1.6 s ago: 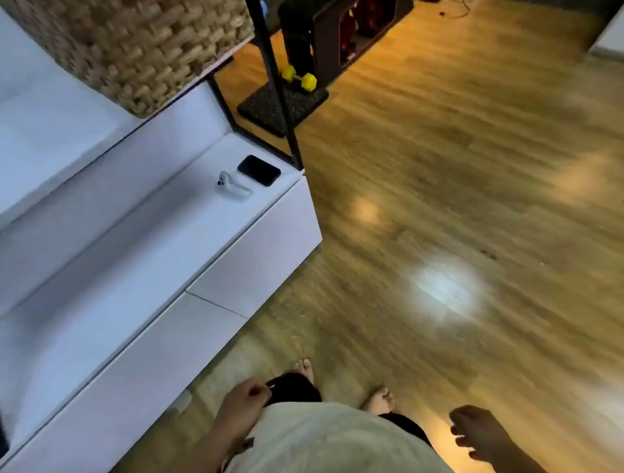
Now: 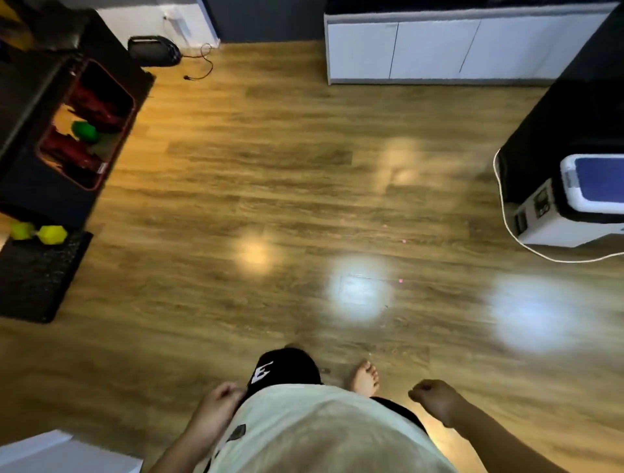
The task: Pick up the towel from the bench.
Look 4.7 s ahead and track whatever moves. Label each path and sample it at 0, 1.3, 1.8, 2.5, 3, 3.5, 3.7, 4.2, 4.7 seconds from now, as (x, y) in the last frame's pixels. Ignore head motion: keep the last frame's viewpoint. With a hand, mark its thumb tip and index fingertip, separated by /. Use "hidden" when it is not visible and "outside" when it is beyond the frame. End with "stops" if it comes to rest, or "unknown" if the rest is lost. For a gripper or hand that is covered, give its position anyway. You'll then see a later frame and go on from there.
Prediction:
navy towel with white logo: hidden outside outside outside outside outside outside (400, 9) (394, 7)
stack of navy towels: hidden outside outside outside outside outside outside (400, 9) (392, 8)
right hand: (410, 394)/(413, 402) (474, 64)/(477, 62) (463, 11)/(462, 12) outside outside outside outside outside outside

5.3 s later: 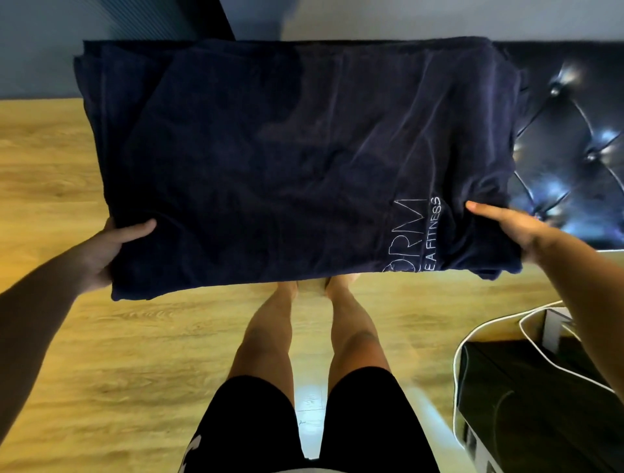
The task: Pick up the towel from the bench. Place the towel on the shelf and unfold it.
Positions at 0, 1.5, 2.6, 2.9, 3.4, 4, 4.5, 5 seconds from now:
navy towel with white logo: (307, 164) outside outside outside outside outside outside outside
stack of navy towels: (304, 168) outside outside outside outside outside outside outside
left hand: (161, 222)/(155, 210) outside outside outside outside outside outside outside
right hand: (464, 207)/(458, 221) outside outside outside outside outside outside outside

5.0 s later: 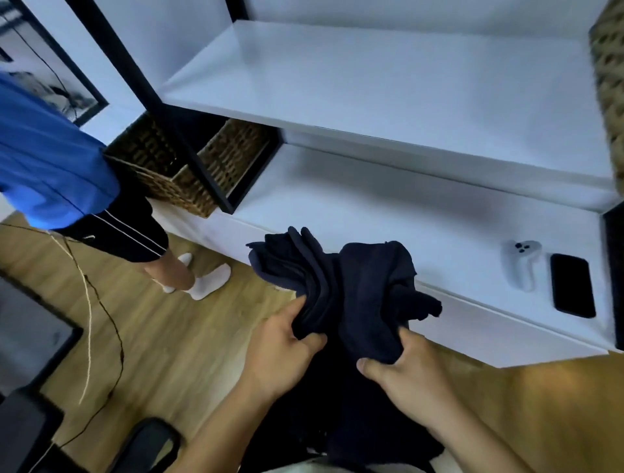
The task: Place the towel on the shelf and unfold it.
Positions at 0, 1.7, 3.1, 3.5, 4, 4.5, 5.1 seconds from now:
navy towel with white logo: (341, 346) (371, 212) (364, 216) (328, 211) (298, 162) (335, 114) (346, 104)
stack of navy towels: (341, 346) (342, 179) (326, 168) stops
left hand: (322, 336)/(328, 303) (254, 186)/(247, 177) (237, 228)/(241, 227) (202, 192)/(201, 197) (153, 51)/(154, 48) (262, 41)/(267, 40) (294, 35)/(292, 27)
right hand: (358, 360)/(367, 333) (475, 249)/(514, 255) (465, 309)/(462, 309) (491, 285)/(499, 288) (621, 105)/(615, 140) (455, 61)/(483, 44) (454, 48)/(475, 37)

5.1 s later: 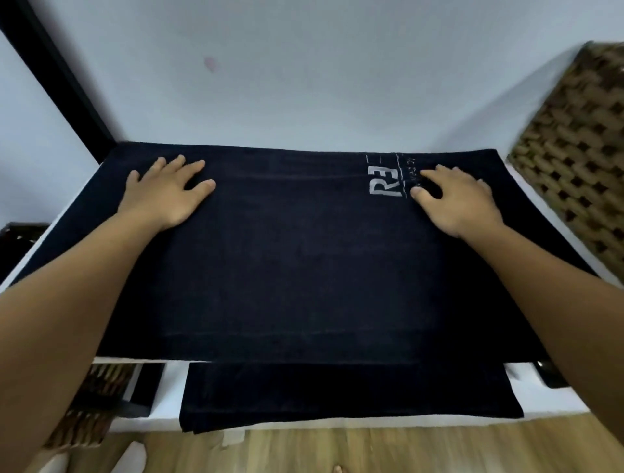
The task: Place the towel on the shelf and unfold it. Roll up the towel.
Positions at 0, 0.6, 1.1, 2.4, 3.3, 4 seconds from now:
navy towel with white logo: (304, 254) (306, 257) (334, 270) (435, 279) (438, 265) (385, 270)
left hand: (211, 182)/(200, 166) (208, 190)/(187, 179) (537, 331)/(533, 298) (614, 337)/(585, 325) (611, 330)/(595, 315) (506, 235)/(514, 219)
right hand: (418, 188)/(425, 171) (529, 325)/(534, 287) outside outside outside outside

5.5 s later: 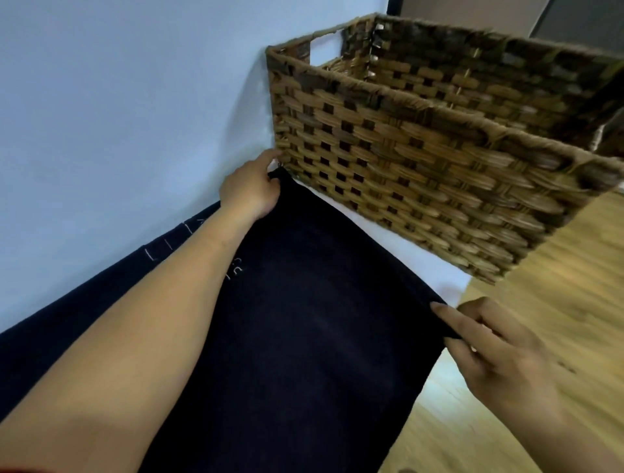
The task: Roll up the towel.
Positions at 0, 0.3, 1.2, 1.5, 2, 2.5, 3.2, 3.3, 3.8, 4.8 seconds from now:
navy towel with white logo: (244, 341) (242, 346) (235, 335) (234, 333) (231, 331) (241, 336) (226, 343) (225, 343) (226, 345) (215, 362)
left hand: (273, 175)/(281, 151) (274, 179)/(283, 166) (276, 179)/(276, 167) (267, 171)/(287, 173) (266, 183)/(281, 178) (260, 183)/(272, 176) (275, 184)/(258, 187) (278, 192)/(265, 186) (268, 194)/(292, 186) (250, 193)/(259, 185)
right hand: (455, 323)/(441, 306) (446, 297)/(444, 299) (450, 305)/(453, 306) (448, 305)/(453, 305) (447, 308)/(453, 308) (457, 331)/(433, 313) (435, 311)/(440, 325) (430, 322)/(445, 317) (443, 316)/(438, 308) (428, 341)/(410, 335)

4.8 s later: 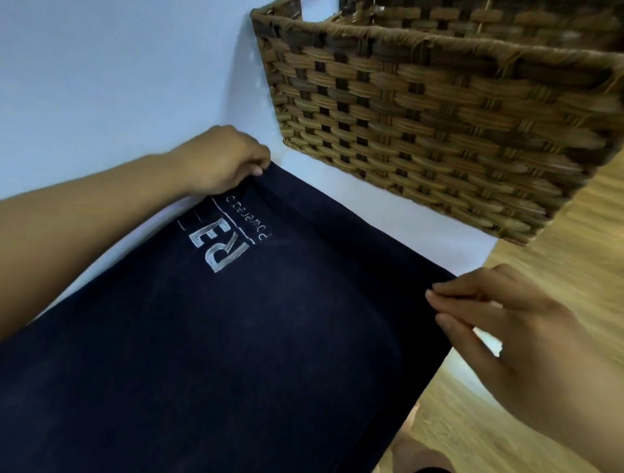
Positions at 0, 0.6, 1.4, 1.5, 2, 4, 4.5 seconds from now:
navy towel with white logo: (224, 336) (234, 329) (212, 345) (213, 349) (214, 343) (212, 346) (214, 351)
left hand: (254, 170)/(264, 162) (249, 181)/(272, 168) (235, 181)/(237, 183) (242, 177)/(241, 175) (242, 193)/(277, 187) unknown
right hand: (441, 309)/(423, 304) (427, 304)/(432, 281) (429, 303)/(412, 306) (426, 315)/(404, 308) (391, 304)/(395, 259) (361, 277)/(370, 217) (395, 300)/(394, 244)

